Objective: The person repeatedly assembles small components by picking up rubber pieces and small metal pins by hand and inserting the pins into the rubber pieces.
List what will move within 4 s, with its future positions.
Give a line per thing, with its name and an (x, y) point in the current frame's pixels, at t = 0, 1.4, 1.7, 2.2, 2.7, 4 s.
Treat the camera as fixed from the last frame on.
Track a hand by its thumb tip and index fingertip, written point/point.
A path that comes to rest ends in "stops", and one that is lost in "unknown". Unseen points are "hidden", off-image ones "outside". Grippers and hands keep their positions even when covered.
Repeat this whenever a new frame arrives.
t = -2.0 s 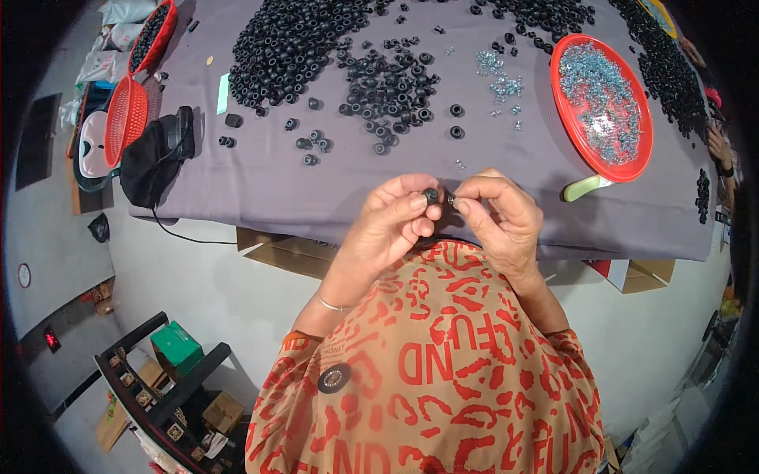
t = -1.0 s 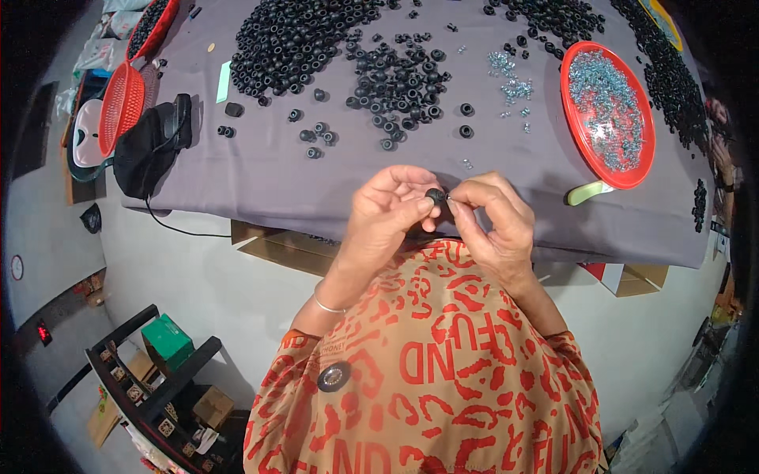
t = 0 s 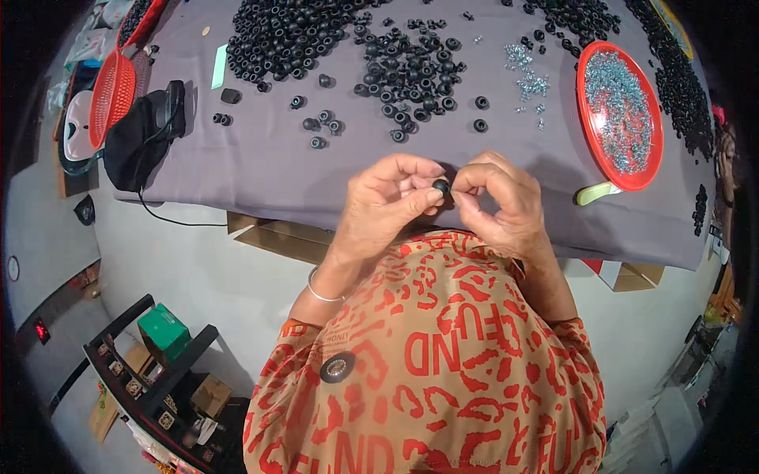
round black rubber piece: (440, 186) (432, 160) (435, 162) (413, 152) (422, 150) (446, 220)
small black rubber plug: hidden (441, 162) (444, 162) (453, 143) (438, 127) (438, 127)
left hand: (436, 194)/(436, 170) (428, 168)/(423, 146) (432, 170)/(426, 148) (405, 155)/(408, 143) (408, 153)/(417, 138) (436, 217)/(438, 188)
right hand: (463, 192)/(463, 187) (454, 169)/(451, 157) (452, 168)/(454, 158) (468, 147)/(468, 140) (471, 133)/(468, 124) (458, 228)/(467, 221)

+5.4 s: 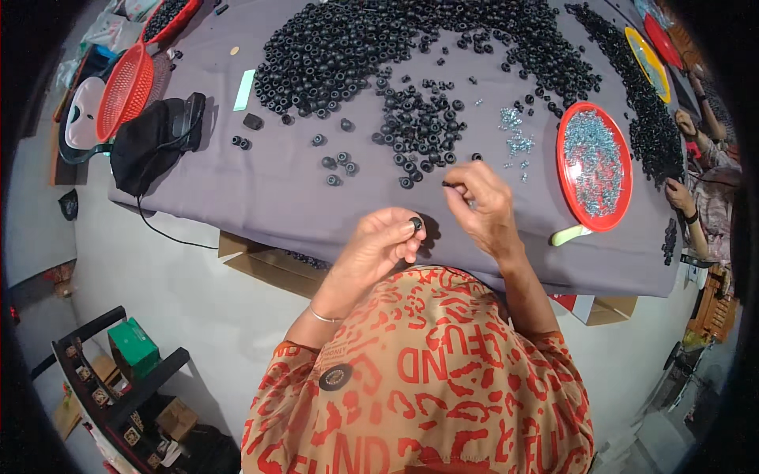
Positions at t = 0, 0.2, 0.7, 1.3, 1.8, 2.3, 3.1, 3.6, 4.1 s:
round black rubber piece: (416, 223) (424, 220) (454, 250) (457, 320) (457, 351) (453, 356) (455, 307) (443, 290) (431, 288)
small black rubber plug: (446, 184) (448, 184) (482, 241) (488, 299) (474, 327) (465, 338) (464, 301) (451, 288) hidden
left hand: (406, 223)/(416, 221) (414, 216)/(422, 218) (437, 239)/(450, 236) (442, 297)/(456, 294) (445, 322)/(454, 323) (445, 331)/(454, 322) (443, 293)/(453, 290) (430, 280)/(441, 281) (421, 275)/(430, 272)
right hand: (450, 190)/(449, 179) (455, 193)/(451, 180) (489, 245)/(482, 224) (495, 300)/(499, 280) (478, 324)/(485, 318) (468, 329)/(481, 336) (469, 297)/(480, 298) (455, 285)/(465, 283) (440, 290)/(426, 267)

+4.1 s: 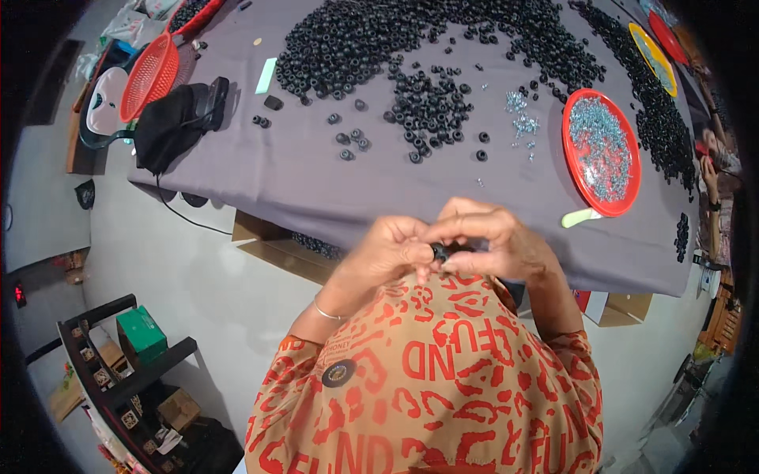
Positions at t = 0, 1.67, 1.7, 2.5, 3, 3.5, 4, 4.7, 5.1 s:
round black rubber piece: (438, 251) (348, 155) stops
round black rubber piece: (482, 155) (482, 155) (482, 155) (480, 164) (464, 186) (454, 208) (451, 242) (424, 200) (425, 198)
small metal pin: (479, 181) (479, 181) (479, 181) (506, 178) (483, 193) (461, 214) hidden hidden hidden
left hand: (430, 244)/(438, 244) (335, 140)/(324, 132) (334, 140)/(323, 132) (475, 168)/(473, 156) (449, 184)/(457, 173) (444, 205)/(448, 187) (442, 238)/(448, 230) (414, 199)/(426, 205) (414, 198)/(425, 203)
right hand: (448, 259)/(434, 233) (486, 189)/(486, 179) (486, 189)/(486, 179) (504, 180)/(510, 175) (490, 197)/(489, 188) (465, 216)/(467, 209) (453, 253)/(451, 237) (454, 179)/(446, 160) (438, 143)/(436, 135)

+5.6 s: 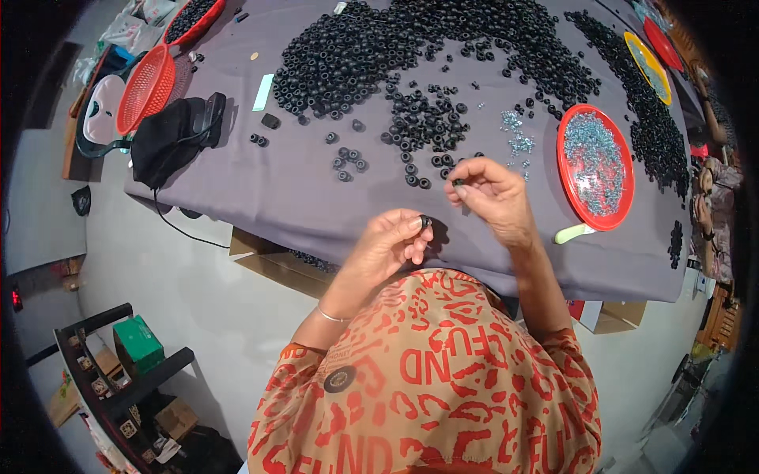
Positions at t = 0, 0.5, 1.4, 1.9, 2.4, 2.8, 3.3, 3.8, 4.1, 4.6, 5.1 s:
round black rubber piece: (425, 220) (451, 224) (461, 234) (454, 244) (456, 265) (460, 271) (423, 266) (387, 265) (375, 234) hidden hidden
small black rubber plug: (458, 182) (479, 219) (472, 239) (463, 249) hidden hidden hidden hidden hidden hidden hidden
left hand: (414, 218)/(423, 221) (436, 218)/(448, 223) (446, 230)/(459, 234) (446, 242)/(452, 242) (448, 256)/(450, 259) (451, 264)/(459, 273) (412, 262)/(426, 270) (379, 263)/(405, 264) (361, 228)/(372, 230) (333, 156)/(319, 143) (351, 179)/(338, 130)
right hand: (457, 189)/(451, 178) (475, 232)/(483, 209) (475, 240)/(485, 236) (464, 251)/(476, 246) (461, 278)/(453, 251) (455, 284)/(459, 267) (420, 280)/(431, 264) (388, 277)/(394, 263) (381, 239)/(375, 218) (376, 149)/(358, 125) (382, 167)/(359, 137)

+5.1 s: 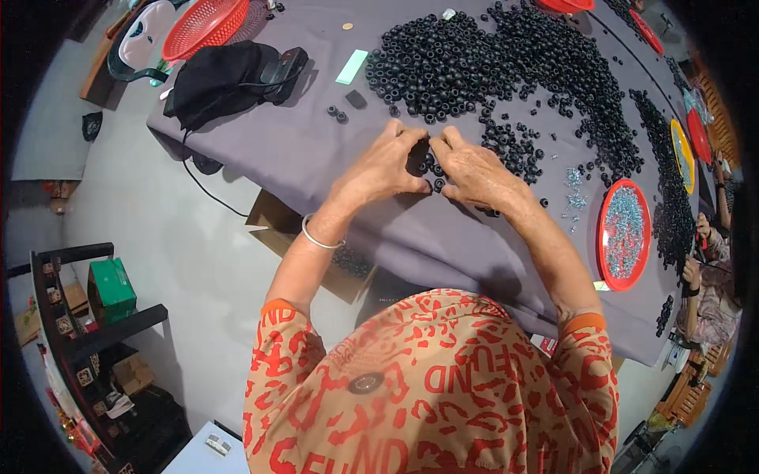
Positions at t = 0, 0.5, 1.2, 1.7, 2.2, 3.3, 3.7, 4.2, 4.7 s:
round black rubber piece: (488, 207) (488, 207) (488, 207) (488, 207) hidden (504, 237) (503, 229) (506, 237) (498, 237)
small metal pin: hidden hidden hidden hidden hidden (525, 240) (527, 228) (516, 235) (504, 244)
bunch of assembled black rubber pieces: (432, 169) (396, 184) hidden hidden hidden hidden hidden hidden hidden
left hand: (424, 186)/(422, 133) (402, 200)/(394, 166) (330, 238)/(319, 219) (394, 223)/(389, 215) (481, 212)/(488, 202) (496, 234)/(507, 225) (496, 227)/(501, 221) (499, 233)/(503, 228) (492, 235)/(493, 229)
right hand: (452, 183)/(439, 147) (419, 190)/(405, 171) (350, 236)/(339, 226) (499, 263)/(499, 256) (545, 243)/(547, 237) (531, 248)/(535, 242) (533, 234)/(538, 226) (517, 246)/(522, 241) (515, 249)/(521, 248)

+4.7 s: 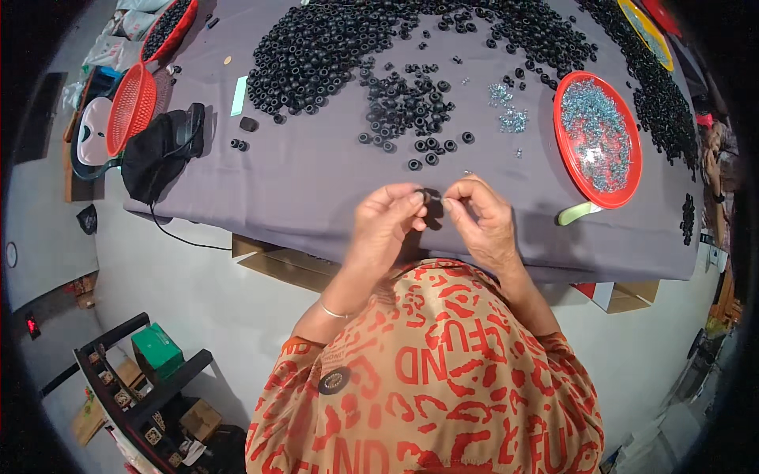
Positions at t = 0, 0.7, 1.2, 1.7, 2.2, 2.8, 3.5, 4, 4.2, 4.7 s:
round black rubber piece: (422, 196) (411, 200) (410, 190) (424, 198) (437, 204) (443, 209) (427, 209) (433, 220) (436, 231) (424, 242)
small metal pin: (438, 199) (466, 173) (471, 171) (458, 179) (443, 207) (449, 211) (445, 213) (439, 224) hidden hidden
left hand: (412, 196)/(415, 188) (406, 202)/(407, 193) (405, 192)/(406, 183) (417, 196)/(422, 186) (434, 201)/(436, 212) (436, 204)/(444, 220) (410, 206)/(424, 198) (420, 217)/(428, 206) (423, 228)/(432, 217) (414, 241)/(425, 243)
right hand: (449, 202)/(452, 198) (488, 177)/(490, 170) (480, 178)/(481, 168) (470, 185)/(470, 178) (455, 208)/(455, 203) (457, 215)/(456, 210) (455, 216)/(458, 210) (446, 226)/(450, 221) (442, 238)/(441, 225) (438, 236)/(437, 224)

